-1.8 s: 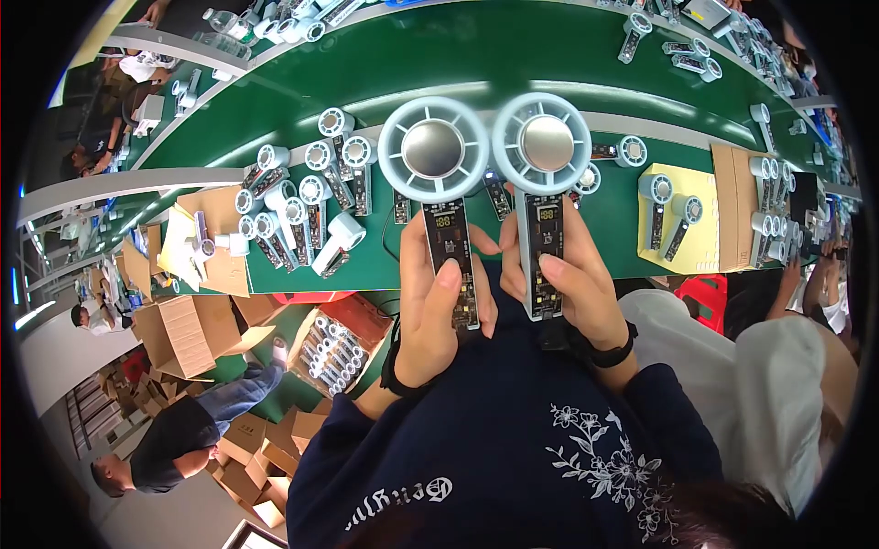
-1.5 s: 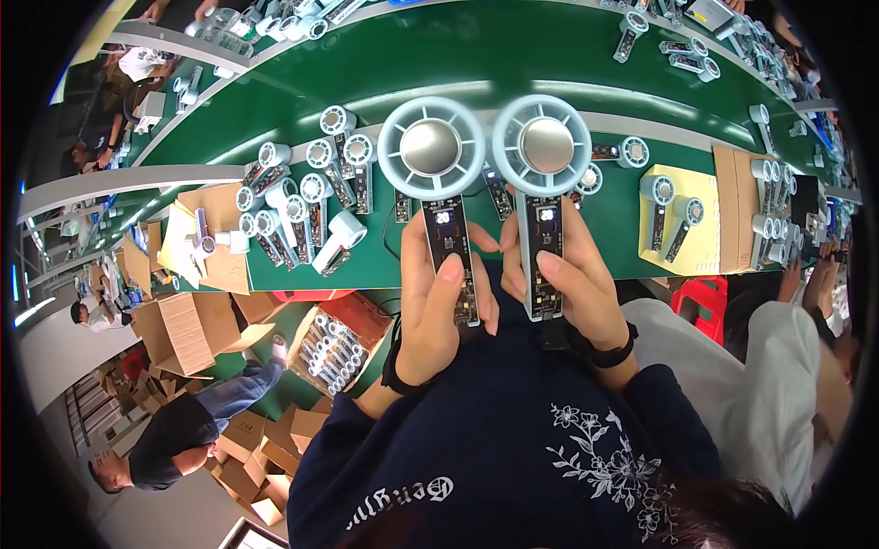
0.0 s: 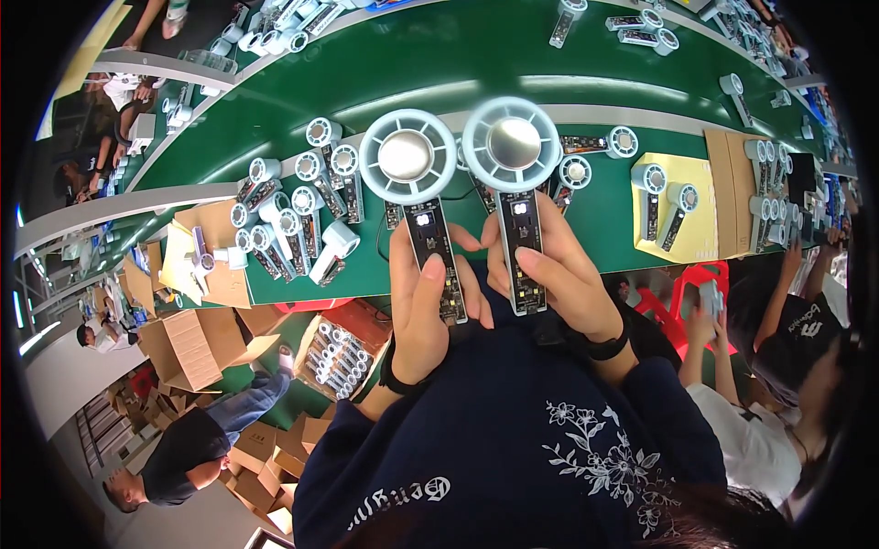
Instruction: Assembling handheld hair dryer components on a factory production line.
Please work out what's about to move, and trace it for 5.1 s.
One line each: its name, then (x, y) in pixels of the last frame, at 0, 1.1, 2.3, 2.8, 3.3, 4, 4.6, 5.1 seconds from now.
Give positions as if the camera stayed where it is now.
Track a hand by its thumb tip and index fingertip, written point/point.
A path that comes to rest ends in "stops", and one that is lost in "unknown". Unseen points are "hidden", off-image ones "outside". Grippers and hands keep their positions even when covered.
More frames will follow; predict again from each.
light blue handheld fan with exposed circuit board: (419, 206) (417, 203) (420, 207) (415, 207) (482, 168) (589, 201) stops
light blue handheld fan with exposed circuit board: (516, 192) (512, 196) (517, 192) (558, 198) (541, 176) (613, 197) stops
light blue handheld fan with exposed circuit board: (567, 19) (567, 19) (567, 19) (567, 19) (567, 19) (567, 19) (424, 6) outside
light blue handheld fan with exposed circuit board: (736, 96) (736, 96) (736, 96) (736, 96) (736, 96) (736, 96) (652, 24) hidden
left hand: (431, 256)/(434, 212) (429, 245)/(431, 206) (437, 245)/(423, 193) (433, 236)/(421, 187) (482, 180)/(490, 184) (550, 177)/(548, 183) (412, 51)/(397, 49) (474, 120)/(482, 130)
right hand: (525, 253)/(498, 192) (527, 239)/(498, 192) (515, 237)/(506, 187) (543, 242)/(529, 188) (530, 195)/(531, 190) (636, 168)/(640, 174) (649, 94)/(651, 99) (637, 145)/(601, 142)

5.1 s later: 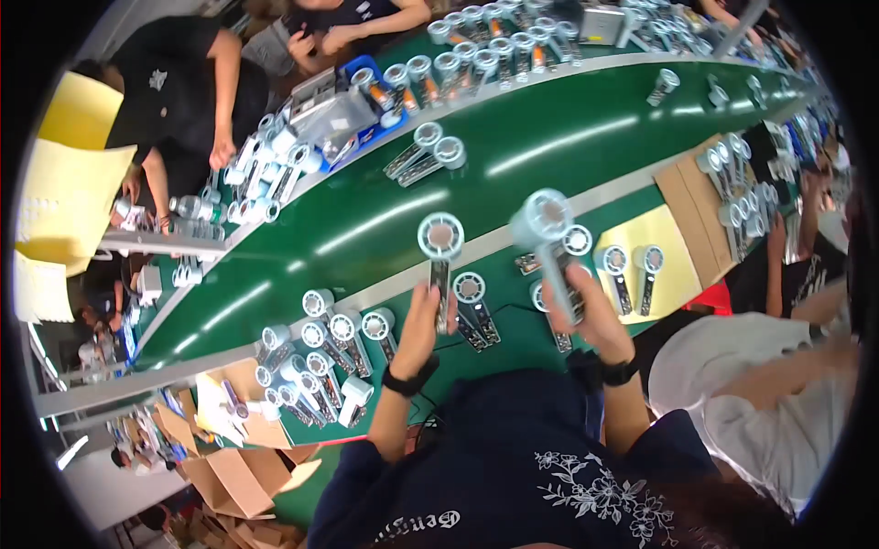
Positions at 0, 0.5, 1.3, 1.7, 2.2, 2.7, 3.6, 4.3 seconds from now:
light blue handheld fan with exposed circuit board: (441, 258) (492, 382) (462, 485) (468, 468) (449, 447) (444, 451) (436, 457) (457, 409)
light blue handheld fan with exposed circuit board: (551, 244) (665, 442) outside (581, 540) (570, 510) (510, 513) (494, 510) (525, 429)
left hand: (433, 287)/(443, 288) (446, 371)/(466, 349) (444, 427)/(452, 396) (455, 422)/(453, 387) (448, 415)/(452, 390) unknown
right hand: (575, 263)/(544, 271) (582, 372)/(555, 359) (561, 420)/(533, 391) (561, 397)/(539, 386) (558, 390)/(540, 368) (530, 406)/(513, 371) (522, 431)/(503, 385) (531, 393)/(514, 349)

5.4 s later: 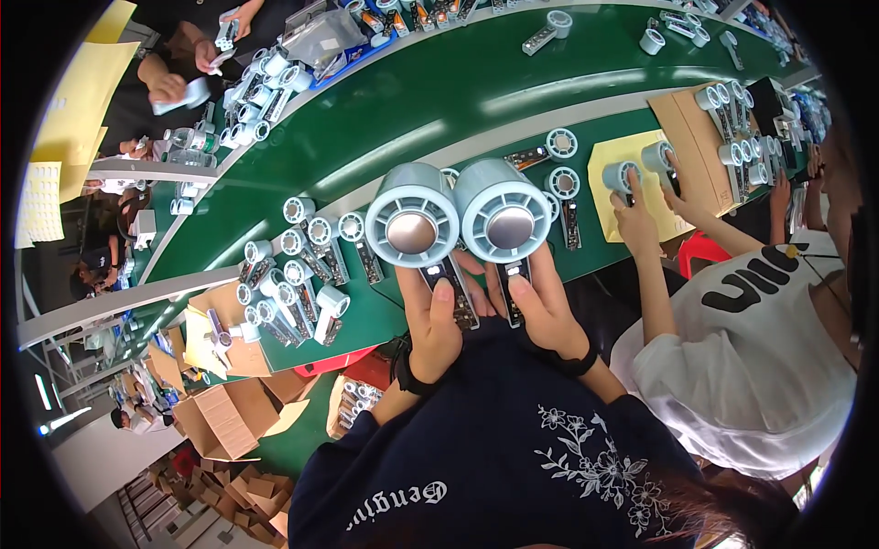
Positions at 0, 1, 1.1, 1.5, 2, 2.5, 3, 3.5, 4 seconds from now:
light blue handheld fan with exposed circuit board: (424, 244) (529, 192) (522, 198) stops
light blue handheld fan with exposed circuit board: (504, 239) (622, 198) (613, 195) (603, 190) stops
light blue handheld fan with exposed circuit board: (549, 30) (549, 30) (549, 30) (549, 30) (501, 14) outside outside (245, 148) hidden
light blue handheld fan with loose circuit board and orange battery: (651, 38) (651, 38) (651, 38) (651, 38) outside (575, 16) outside (398, 202) (399, 248)
left hand: (443, 280)/(426, 229) (510, 220)/(499, 205) (508, 226)/(496, 212) (494, 97)/(482, 86) (486, 73)/(472, 62) (468, 72)/(461, 80) (456, 115)/(454, 113) (399, 205)/(412, 177) (392, 251)/(407, 204)
right hand: (508, 279)/(498, 235) (608, 219)/(614, 223) (606, 216)/(613, 218) (632, 52)/(634, 60) (600, 48)/(621, 39) (570, 68)/(588, 59) (505, 87)/(515, 66) (452, 255)/(448, 210) (456, 267)/(400, 276)

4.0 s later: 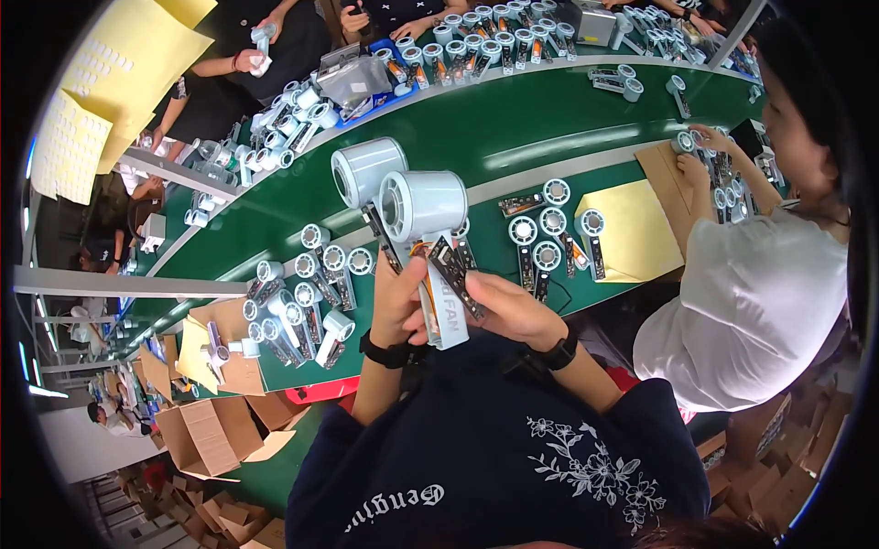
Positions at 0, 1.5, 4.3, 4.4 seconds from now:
light blue handheld fan with exposed circuit board: (372, 192) (354, 269) (359, 281) (357, 282)
light blue handheld fan with loose circuit board and orange battery: (433, 244) (455, 245) stops
left hand: (419, 258)/(430, 226) (403, 295)/(420, 264) (406, 304)/(420, 281) (405, 305)/(418, 282)
right hand: (470, 273)/(420, 284) (518, 270)/(473, 287) (488, 280)/(464, 278) (489, 279)/(464, 278)

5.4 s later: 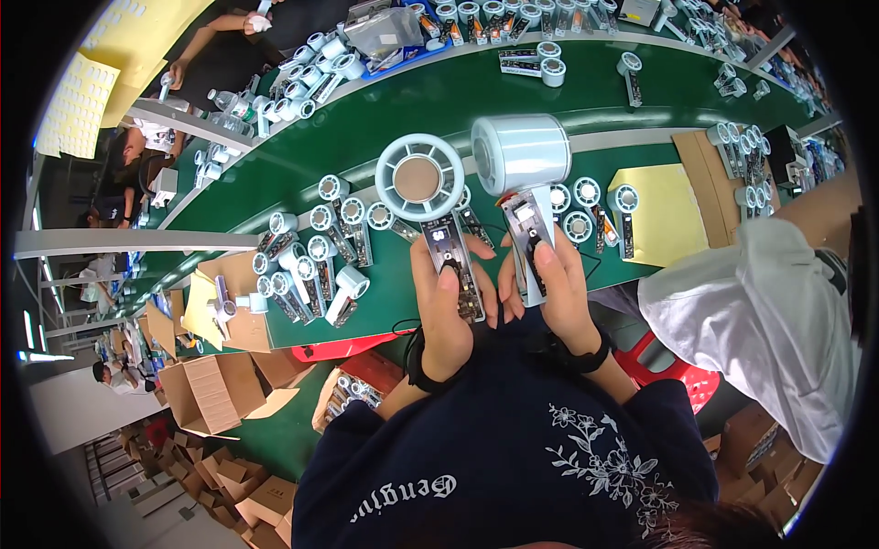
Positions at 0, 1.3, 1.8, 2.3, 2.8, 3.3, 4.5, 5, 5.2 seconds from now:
light blue handheld fan with exposed circuit board: (433, 217) (436, 219) (443, 232) (461, 227) (470, 220) (545, 177) (603, 171) stops
light blue handheld fan with loose circuit board and orange battery: (523, 192) (518, 198) (524, 198) (530, 194) (534, 197) (585, 185) (649, 212) (653, 201) (653, 201)
light blue handheld fan with exposed circuit board: (630, 75) (630, 75) (630, 75) (630, 75) (630, 75) (630, 75) (630, 75) (508, 23) (498, 26)
left hand: (442, 264)/(453, 234) (444, 263)/(457, 236) (452, 260)/(459, 218) (466, 255)/(465, 219) (473, 246)/(476, 229) (536, 200)/(539, 199) (591, 182)/(585, 175) (505, 96)/(481, 87) (510, 115)/(495, 110)
right hand: (544, 239)/(505, 239) (540, 247)/(501, 227) (542, 238)/(502, 234) (552, 231)/(516, 245) (547, 233)/(524, 237) (587, 210)/(571, 220) (644, 222)/(641, 237) (611, 190)/(622, 179) (563, 177)/(571, 165)

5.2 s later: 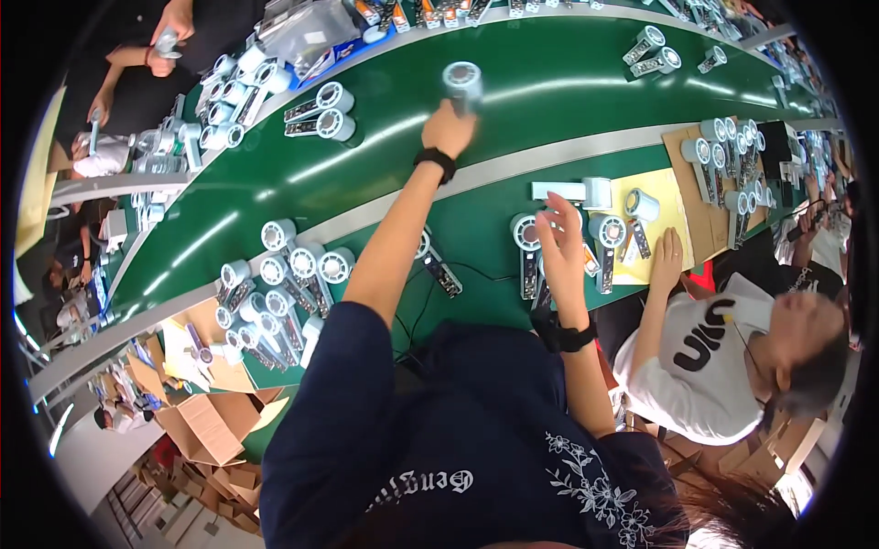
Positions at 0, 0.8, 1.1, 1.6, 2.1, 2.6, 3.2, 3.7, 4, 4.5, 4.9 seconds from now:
light blue handheld fan with exposed circuit board: (461, 89) (742, 472) (756, 450) (716, 450) (712, 443) (598, 372) (577, 315) (573, 315) (549, 292) (549, 254) (576, 241)
light blue handheld fan with exposed circuit board: (431, 259) (431, 259) (431, 259) (431, 259) (431, 259) (431, 259) (430, 249) (513, 260) (517, 257) (513, 243) (513, 243)
light blue handheld fan with exposed circuit board: (338, 266) (338, 266) (338, 266) (338, 266) (338, 266) (338, 266) (338, 266) (338, 266) (338, 266) (347, 272) (348, 250)
left hand: (472, 119)/(453, 112) (453, 290)/(437, 290) (455, 320)/(444, 309) (532, 314)/(506, 309) (540, 308)/(524, 328) (503, 360)/(492, 354) (442, 266)/(415, 254) (510, 295)/(497, 272) (512, 311)/(500, 285) (377, 287)/(355, 289) (417, 228)/(384, 217)
right hand: (540, 219)/(550, 198) (757, 536)/(771, 514) (771, 480)/(775, 462) (726, 452)/(720, 439) (713, 436)/(702, 423) (557, 343)/(547, 344) (553, 314)/(543, 317) (554, 323)/(544, 332) (538, 311)/(533, 312) (531, 299)/(520, 280) (542, 296)/(534, 267)

